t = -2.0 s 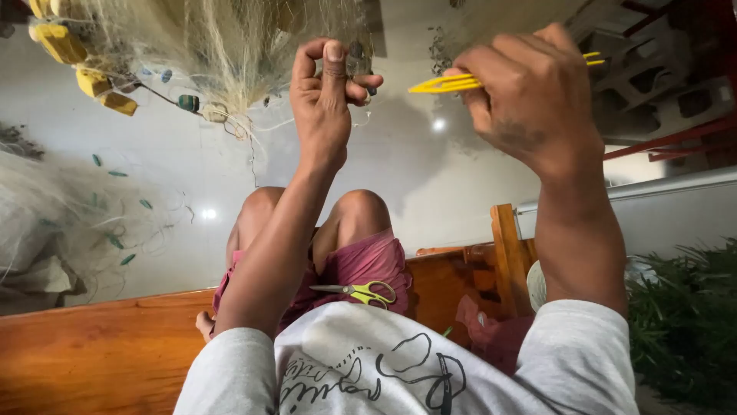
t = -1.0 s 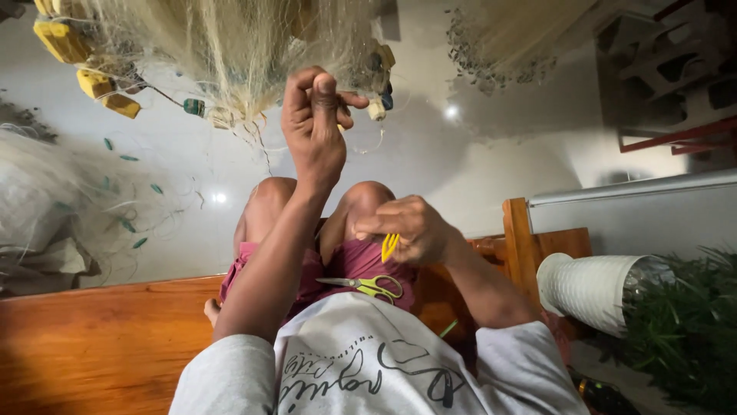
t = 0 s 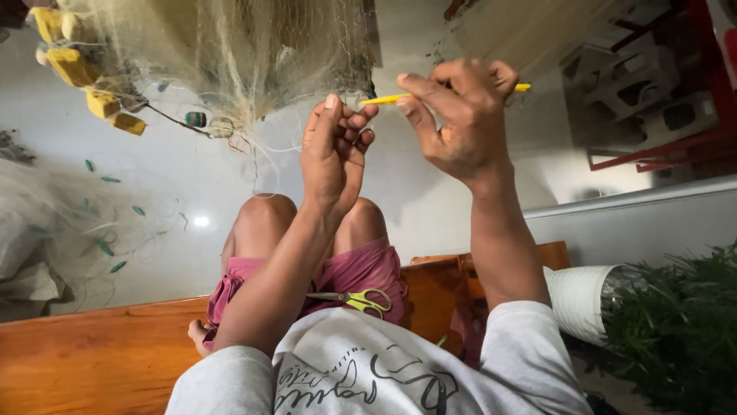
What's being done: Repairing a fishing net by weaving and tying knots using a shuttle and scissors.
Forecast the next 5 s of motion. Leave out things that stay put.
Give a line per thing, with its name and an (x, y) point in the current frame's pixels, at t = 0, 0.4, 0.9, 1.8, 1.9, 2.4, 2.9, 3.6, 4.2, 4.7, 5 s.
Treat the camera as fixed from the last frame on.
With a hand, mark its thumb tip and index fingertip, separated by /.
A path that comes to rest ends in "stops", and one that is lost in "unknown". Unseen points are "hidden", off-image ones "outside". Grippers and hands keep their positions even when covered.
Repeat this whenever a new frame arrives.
yellow netting shuttle: (443, 95) (409, 99) (410, 101) (370, 110) (391, 134) (567, 256) (447, 201) (429, 224) (352, 192) (318, 151) (330, 139)
fishing net with yellow floats: (230, 55) (239, 49) (258, 55) (261, 62) (263, 62) (258, 67) (256, 71) (253, 69) (264, 60) (253, 47) (252, 38)
left hand: (332, 101)/(343, 116) (338, 95)/(351, 111) (338, 97)/(351, 112) (367, 110)/(373, 111) (368, 103)/(379, 108) (349, 106)/(363, 116) (348, 109)/(359, 116) (364, 107)/(367, 114) (388, 207)/(377, 175) (293, 115)/(307, 132) (315, 99)/(337, 97)
right hand: (402, 98)/(399, 81) (396, 95)/(400, 76) (412, 91)/(422, 56) (369, 116)/(366, 97) (391, 133)/(387, 129) (571, 271)/(566, 247) (429, 209)/(427, 181) (388, 210)/(377, 200) (368, 216)/(356, 203) (374, 288)/(373, 279) (374, 309)/(364, 289)

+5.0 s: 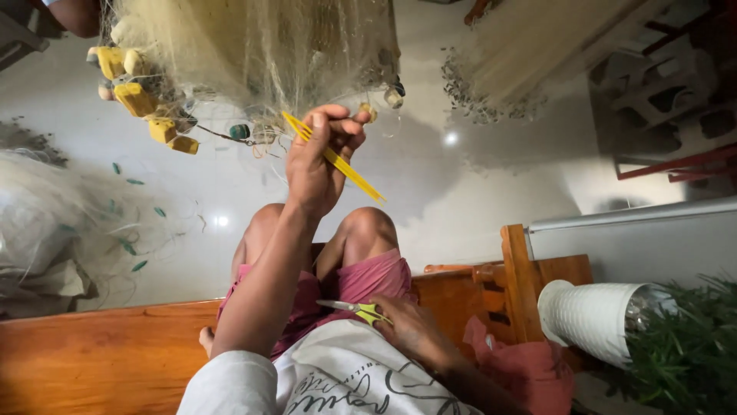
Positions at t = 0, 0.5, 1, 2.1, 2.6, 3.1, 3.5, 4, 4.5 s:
yellow netting shuttle: (333, 157) (359, 161) (356, 169) (339, 165) (325, 168) (335, 173) (340, 177) (370, 181) (397, 162)
green-handled scissors: (360, 309) (407, 280) (487, 156) (402, 216) (424, 157) (427, 154) (428, 155) (471, 118) (488, 71)
fishing net with yellow floats: (256, 58) (267, 61) (259, 70) (240, 69) (236, 70) (242, 71) (242, 72) (244, 73) (251, 68)
left hand: (318, 117)/(340, 115) (354, 121)/(377, 117) (349, 127)/(368, 128) (365, 144)/(369, 143) (348, 151)/(354, 152) (360, 158)/(362, 158) (366, 161)/(368, 160) (374, 152)/(383, 153) (377, 113)/(396, 107)
right hand: (378, 325)/(369, 304) (411, 290)/(410, 283) (481, 154)/(506, 122) (379, 212)/(401, 180) (454, 177)/(434, 132) (460, 175)/(437, 127) (462, 179)/(438, 129) (439, 150)/(457, 120) (439, 97)/(452, 68)

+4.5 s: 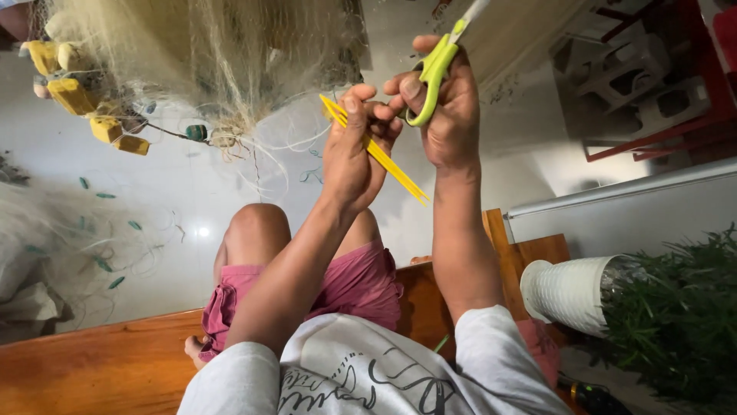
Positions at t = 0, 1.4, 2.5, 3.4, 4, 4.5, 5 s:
yellow netting shuttle: (373, 148) (354, 136) (330, 147) (324, 149) stops
green-handled scissors: (449, 46) (456, 66) (425, 72) (419, 73) (379, 183) (372, 177) (369, 176)
fishing net with yellow floats: (219, 60) (239, 57) (207, 63) (208, 65) (222, 63) (221, 63) (215, 62)
left hand: (349, 99)/(368, 94) (326, 90)/(337, 85) (321, 111)/(320, 110) (309, 111)/(308, 109) stops
right hand: (408, 79)/(417, 50) (404, 87)/(430, 67) (377, 105)/(397, 81) (372, 108)/(389, 82) (380, 219)/(364, 192) (378, 214)/(353, 190) (371, 210)/(351, 186)

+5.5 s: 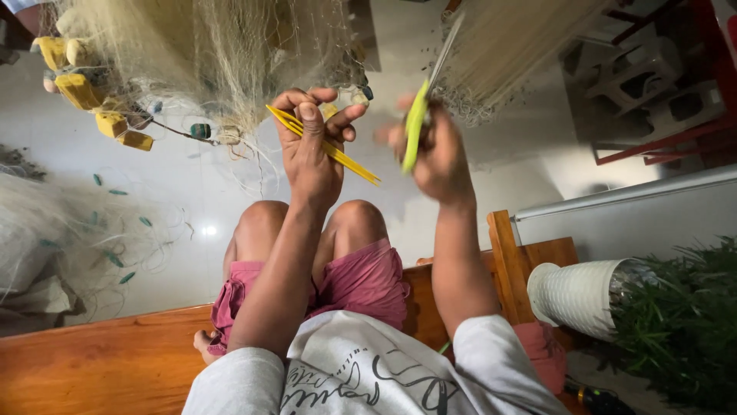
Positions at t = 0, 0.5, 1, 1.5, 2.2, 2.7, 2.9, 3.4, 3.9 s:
yellow netting shuttle: (324, 144) (324, 136) (332, 140) (333, 119) (286, 136) (274, 140) (277, 133) (288, 125) (288, 123)
green-handled scissors: (424, 95) (427, 51) (433, 50) (448, 45) (383, 67) (364, 158) (367, 150) (382, 97) (371, 94)
fishing net with yellow floats: (225, 60) (233, 53) (245, 48) (231, 42) (207, 56) (200, 60) (204, 58) (204, 54) (197, 53)
left hand: (305, 106)/(305, 104) (314, 97)/(310, 95) (314, 99)/(312, 96) (315, 65)/(323, 62) (248, 100)/(261, 98) (229, 105)/(246, 101) (230, 96)/(257, 84) (290, 82)/(264, 98) (292, 84)/(268, 97)
right hand: (394, 140)/(403, 104) (375, 79)/(402, 54) (384, 79)/(410, 54) (392, 73)/(421, 49) (351, 112)/(361, 70) (366, 194)/(343, 162) (371, 190)/(347, 154) (419, 127)/(382, 78) (421, 123)/(375, 75)

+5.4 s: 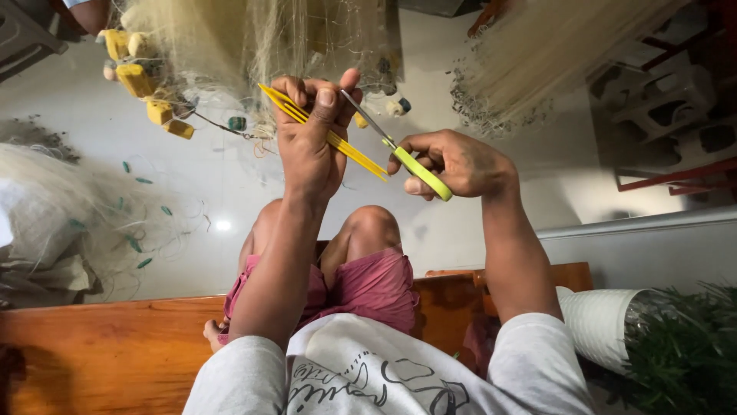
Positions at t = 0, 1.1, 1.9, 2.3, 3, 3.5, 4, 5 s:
yellow netting shuttle: (322, 131) (327, 131) (314, 122) (348, 123) (469, 124) (471, 95) (472, 165) (427, 145)
green-handled scissors: (397, 151) (413, 126) (408, 207) (352, 303) stops
fishing net with yellow floats: (256, 58) (254, 56) (234, 46) (255, 46) (295, 47) (310, 43) (295, 45) (286, 50)
left hand: (328, 94)/(302, 102) (333, 92)/(308, 99) (319, 88)/(296, 81) (358, 88)/(337, 83) (448, 106)/(437, 77) (434, 67)/(450, 71) (390, 159)/(418, 130) (309, 161)/(299, 143)
right hand: (404, 185)/(389, 175) (409, 158)/(394, 126) (402, 219)/(406, 195) (368, 320)/(353, 302) (433, 144)/(437, 129) (440, 134)/(433, 141) (449, 143)/(452, 149) (405, 128)/(414, 113)

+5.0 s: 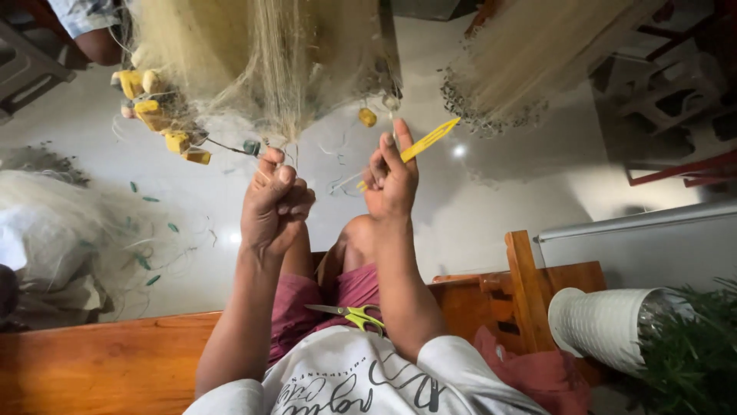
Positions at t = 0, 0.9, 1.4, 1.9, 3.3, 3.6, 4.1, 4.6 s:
yellow netting shuttle: (412, 151) (440, 218) (389, 151) (302, 46) (445, 100) (455, 89) (446, 84) (418, 89)
fishing net with yellow floats: (263, 67) (264, 66) (234, 63) (199, 64) (250, 66) (249, 70) (241, 74) (236, 75)
left hand: (289, 174)/(279, 157) (330, 151)/(339, 146) (181, 155)/(203, 160) (225, 142)/(216, 160) (259, 122)/(261, 110) (285, 140)/(290, 137) (295, 122)/(270, 133) (294, 137)/(265, 145)
right hand: (388, 136)/(398, 120) (405, 206)/(419, 197) (357, 157)/(367, 157) (294, 26)/(238, 49) (389, 92)/(394, 88) (395, 81)/(396, 83) (384, 83)/(384, 83) (358, 97)/(358, 93)

